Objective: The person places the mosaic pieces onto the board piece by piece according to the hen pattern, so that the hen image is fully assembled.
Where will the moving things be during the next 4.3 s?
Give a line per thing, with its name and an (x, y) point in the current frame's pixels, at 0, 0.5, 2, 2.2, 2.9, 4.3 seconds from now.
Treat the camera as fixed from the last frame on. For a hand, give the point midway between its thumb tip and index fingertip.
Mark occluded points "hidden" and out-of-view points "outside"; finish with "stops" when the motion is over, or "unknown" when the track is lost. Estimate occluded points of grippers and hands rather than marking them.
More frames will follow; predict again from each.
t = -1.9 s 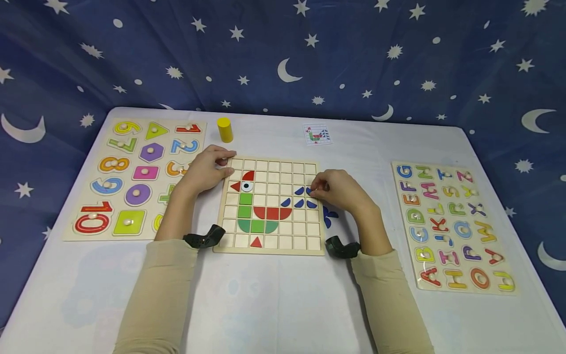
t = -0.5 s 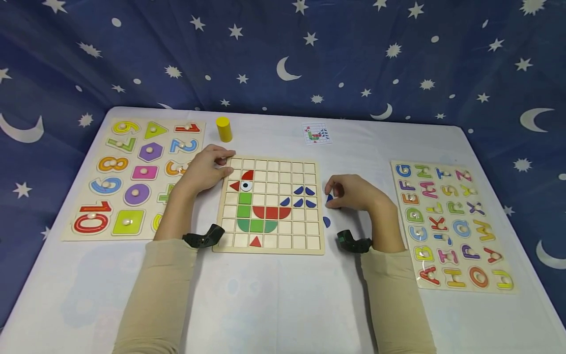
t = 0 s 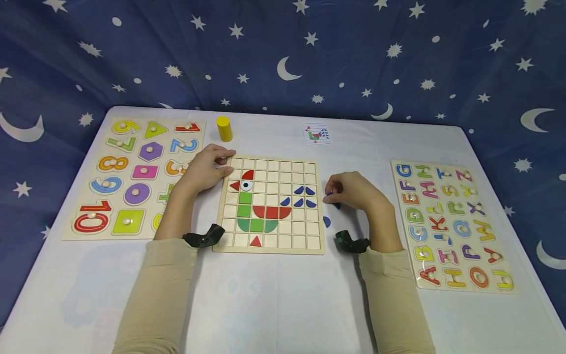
blue semicircle mosaic piece: (329, 196) (327, 193) (300, 216) stops
right hand: (325, 199) (326, 191) (301, 213) (303, 213) (298, 203) (331, 201)

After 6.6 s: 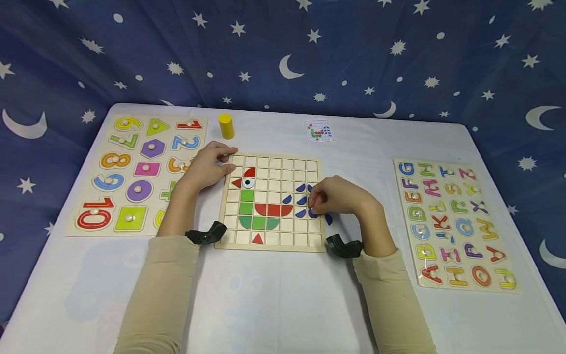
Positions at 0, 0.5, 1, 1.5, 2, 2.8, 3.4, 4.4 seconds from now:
blue semicircle mosaic piece: (328, 219) (328, 219) (329, 219) (329, 209) (329, 203) (317, 211) (313, 225) hidden
right hand: (311, 211) (313, 213) (330, 215) (330, 209) (329, 207) (319, 212) (313, 223) unknown

